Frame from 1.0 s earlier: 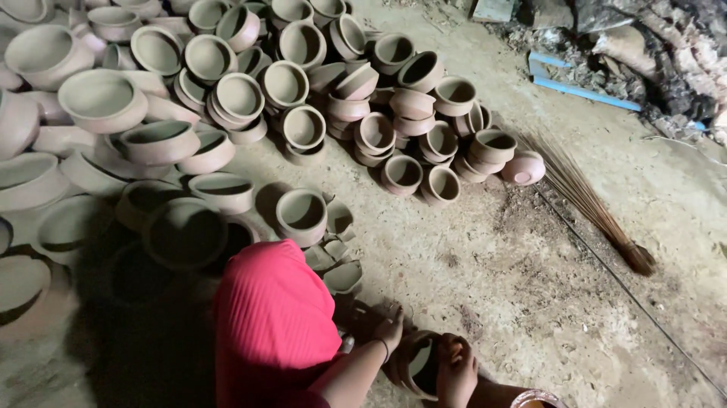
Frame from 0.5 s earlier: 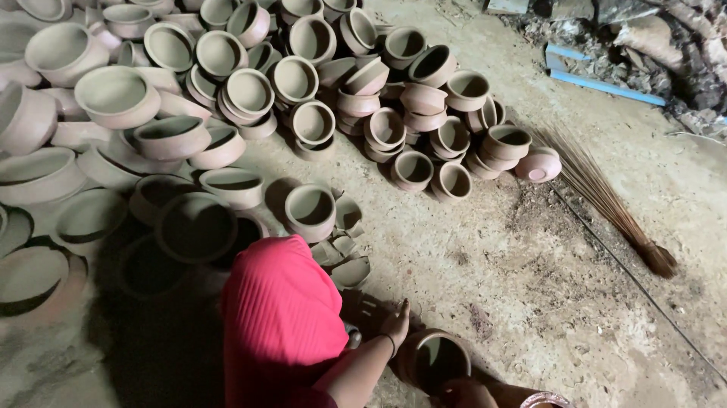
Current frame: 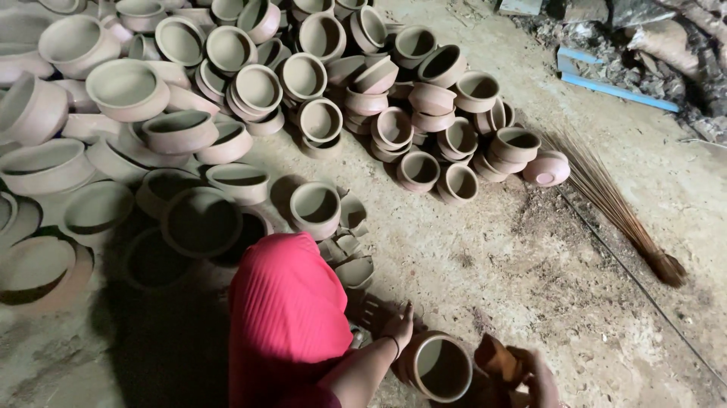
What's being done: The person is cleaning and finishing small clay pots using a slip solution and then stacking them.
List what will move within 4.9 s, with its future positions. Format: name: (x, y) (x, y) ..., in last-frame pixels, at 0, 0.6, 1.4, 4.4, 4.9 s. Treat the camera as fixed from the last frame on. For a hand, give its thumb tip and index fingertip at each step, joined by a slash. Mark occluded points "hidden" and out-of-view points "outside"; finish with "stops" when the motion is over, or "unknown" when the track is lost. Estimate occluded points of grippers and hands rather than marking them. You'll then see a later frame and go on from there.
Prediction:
brown slip-soaked cloth: hidden (467, 352) (441, 338) hidden hidden
left hand: (411, 304)/(405, 320) (409, 307)/(403, 321) (410, 303)/(402, 323) (408, 311)/(399, 329) (407, 313)/(390, 323)

